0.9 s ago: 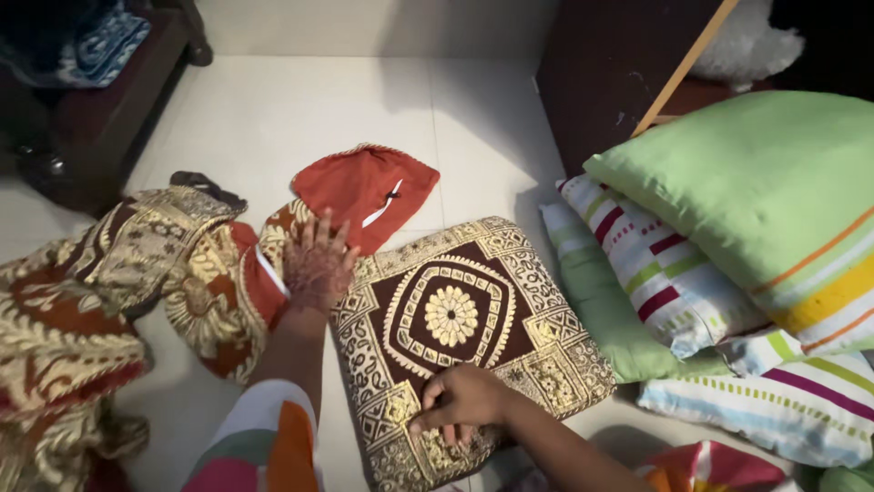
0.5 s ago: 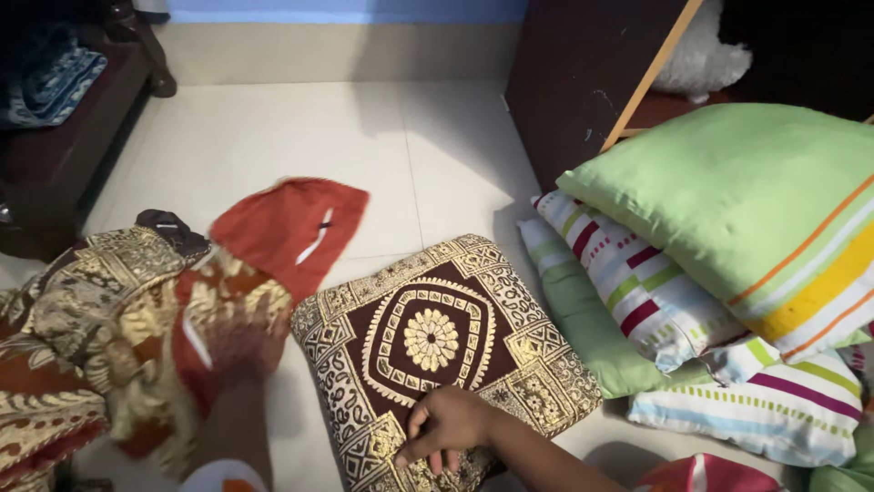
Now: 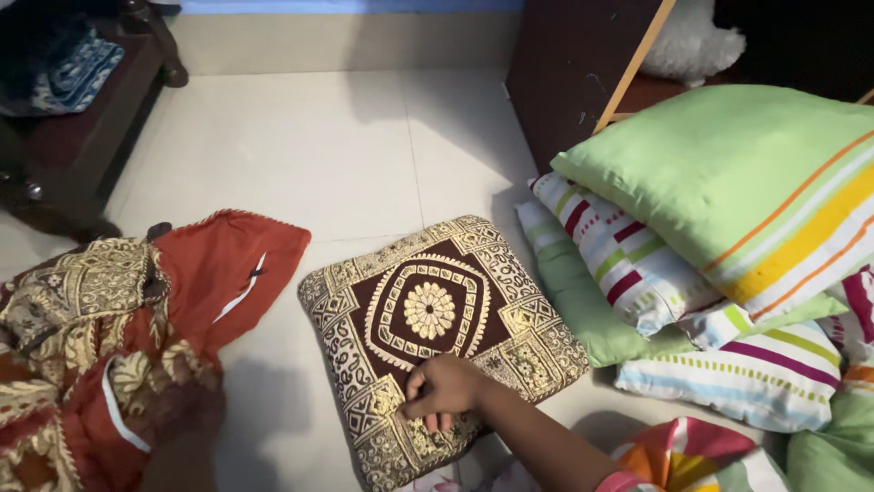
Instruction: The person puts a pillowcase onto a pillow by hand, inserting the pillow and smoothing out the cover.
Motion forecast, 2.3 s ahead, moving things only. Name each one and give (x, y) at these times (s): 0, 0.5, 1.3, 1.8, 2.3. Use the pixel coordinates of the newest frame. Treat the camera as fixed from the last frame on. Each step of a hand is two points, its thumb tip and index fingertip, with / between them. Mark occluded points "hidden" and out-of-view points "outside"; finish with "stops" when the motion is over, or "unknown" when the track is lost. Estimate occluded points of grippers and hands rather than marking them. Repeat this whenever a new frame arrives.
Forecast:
brown and gold patterned cushion: (437, 335) (459, 331) (395, 248) (363, 190) (327, 175)
left hand: (269, 377)/(219, 345) (377, 394)/(321, 330) (346, 310)/(305, 274) (265, 338)/(217, 331) (263, 350)/(223, 343)
right hand: (400, 418)/(418, 418) (495, 355)/(514, 315) (404, 345)/(431, 265) (387, 261)/(396, 195) (327, 229)/(352, 172)

